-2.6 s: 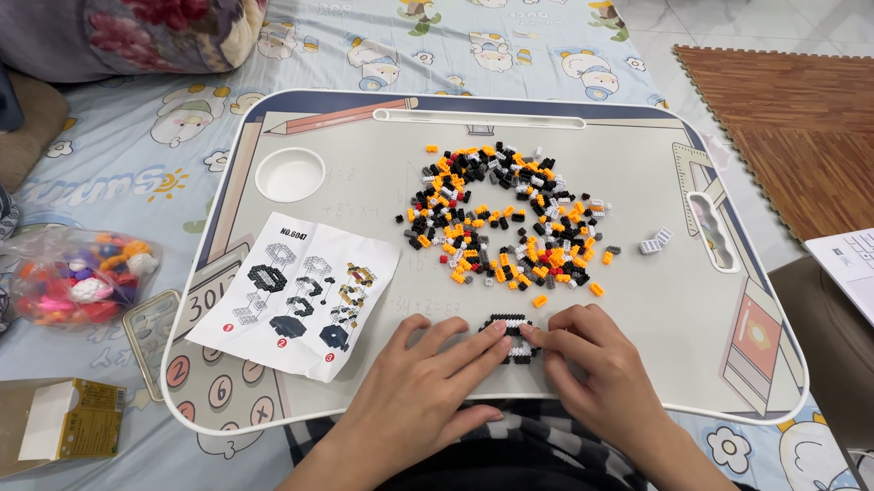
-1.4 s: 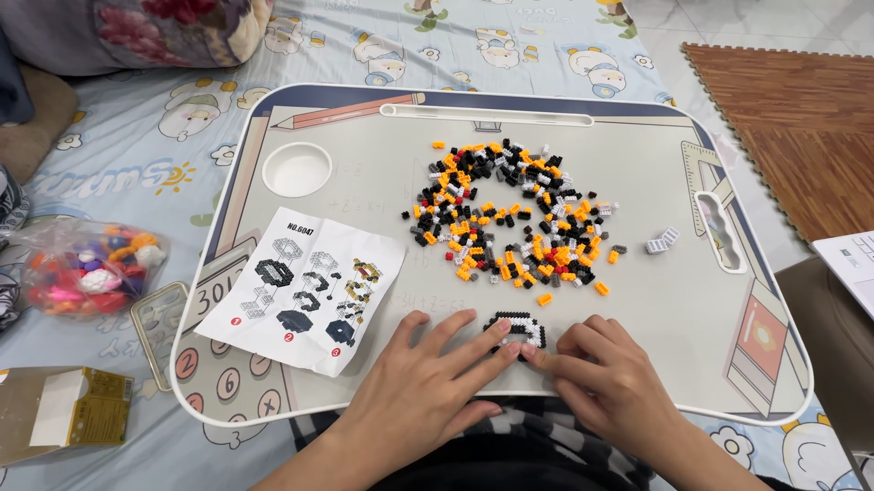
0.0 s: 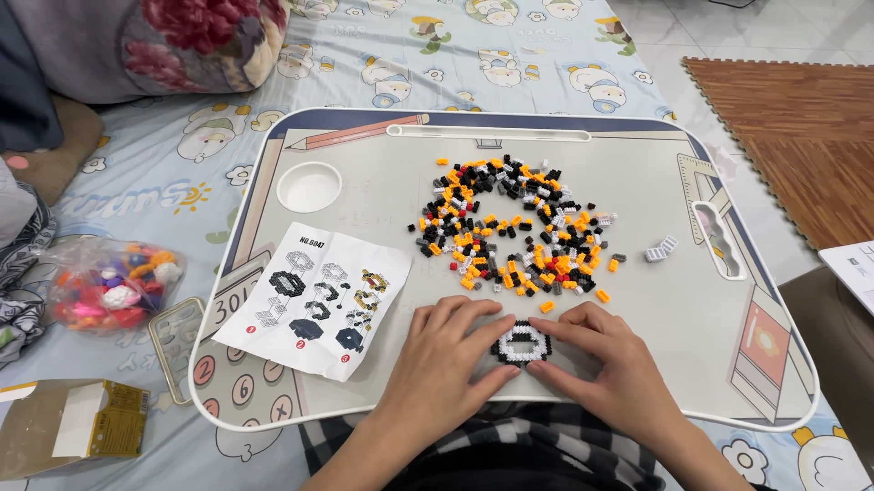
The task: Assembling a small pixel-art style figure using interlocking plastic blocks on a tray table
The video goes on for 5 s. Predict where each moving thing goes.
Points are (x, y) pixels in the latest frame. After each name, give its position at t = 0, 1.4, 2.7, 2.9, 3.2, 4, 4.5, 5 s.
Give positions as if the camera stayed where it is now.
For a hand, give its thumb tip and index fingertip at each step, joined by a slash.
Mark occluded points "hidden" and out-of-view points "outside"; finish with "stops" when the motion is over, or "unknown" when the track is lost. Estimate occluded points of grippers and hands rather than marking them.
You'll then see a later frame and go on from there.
left hand: (516, 370)/(512, 321) (512, 374)/(507, 331) (511, 369)/(505, 344) (511, 369)/(504, 345) (514, 373)/(507, 345) (520, 401)/(524, 353) (514, 399)/(528, 353) (518, 385)/(525, 318)
right hand: (533, 367)/(527, 322) (536, 359)/(523, 328) (538, 366)/(536, 348) (556, 370)/(544, 336) (552, 383)/(535, 356) (548, 375)/(534, 349) (549, 368)/(533, 350) (542, 379)/(535, 327)

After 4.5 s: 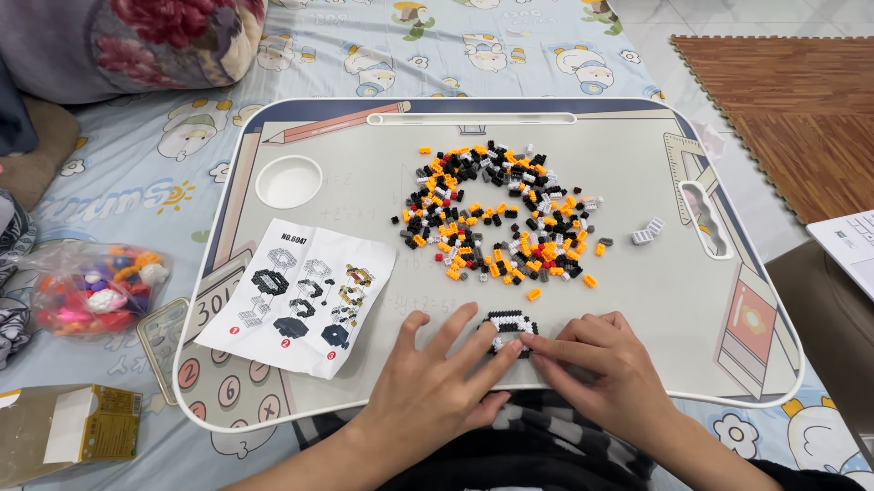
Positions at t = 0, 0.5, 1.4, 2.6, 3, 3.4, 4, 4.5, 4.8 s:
black and white block assembly: (509, 334) (509, 334) (518, 326) (528, 309) (527, 309) (523, 309) (527, 289) (507, 175) (488, 184)
left hand: (502, 388)/(515, 343) (506, 375)/(511, 307) (520, 346)/(511, 333) (523, 292)/(527, 289) (522, 293)/(526, 290) (514, 292)/(519, 291) (522, 276)/(522, 263) (505, 170)/(503, 157) (492, 204)/(477, 159)
right hand: (538, 355)/(521, 339) (531, 367)/(523, 316) (550, 332)/(525, 318) (534, 298)/(531, 278) (533, 299)/(530, 276) (529, 300)/(526, 279) (532, 287)/(534, 260) (515, 190)/(518, 163) (509, 213)/(509, 157)

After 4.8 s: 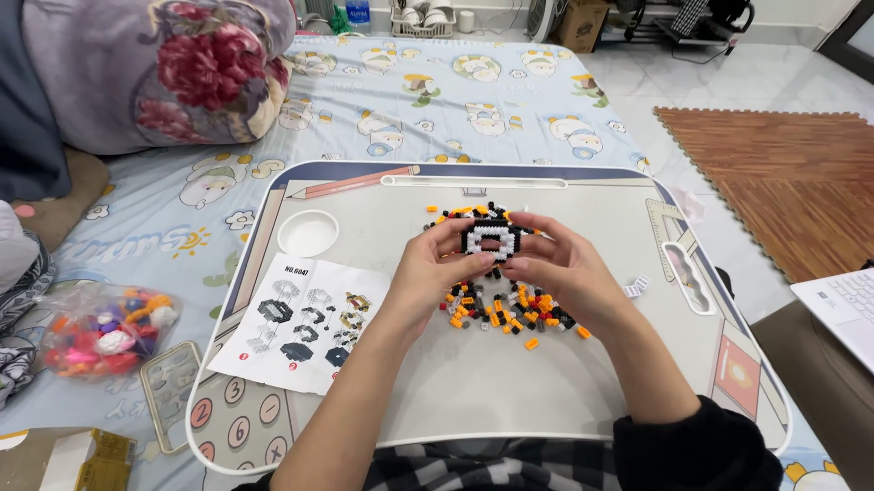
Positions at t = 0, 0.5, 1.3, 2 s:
black and white block assembly: (490, 241) (488, 248) (495, 259) (499, 253)
left hand: (494, 260)/(481, 220) (496, 266)/(480, 234) (501, 262)/(492, 249) (491, 266)/(484, 244)
right hand: (509, 267)/(508, 219) (504, 269)/(504, 229) (511, 251)/(505, 241) (512, 256)/(506, 230)

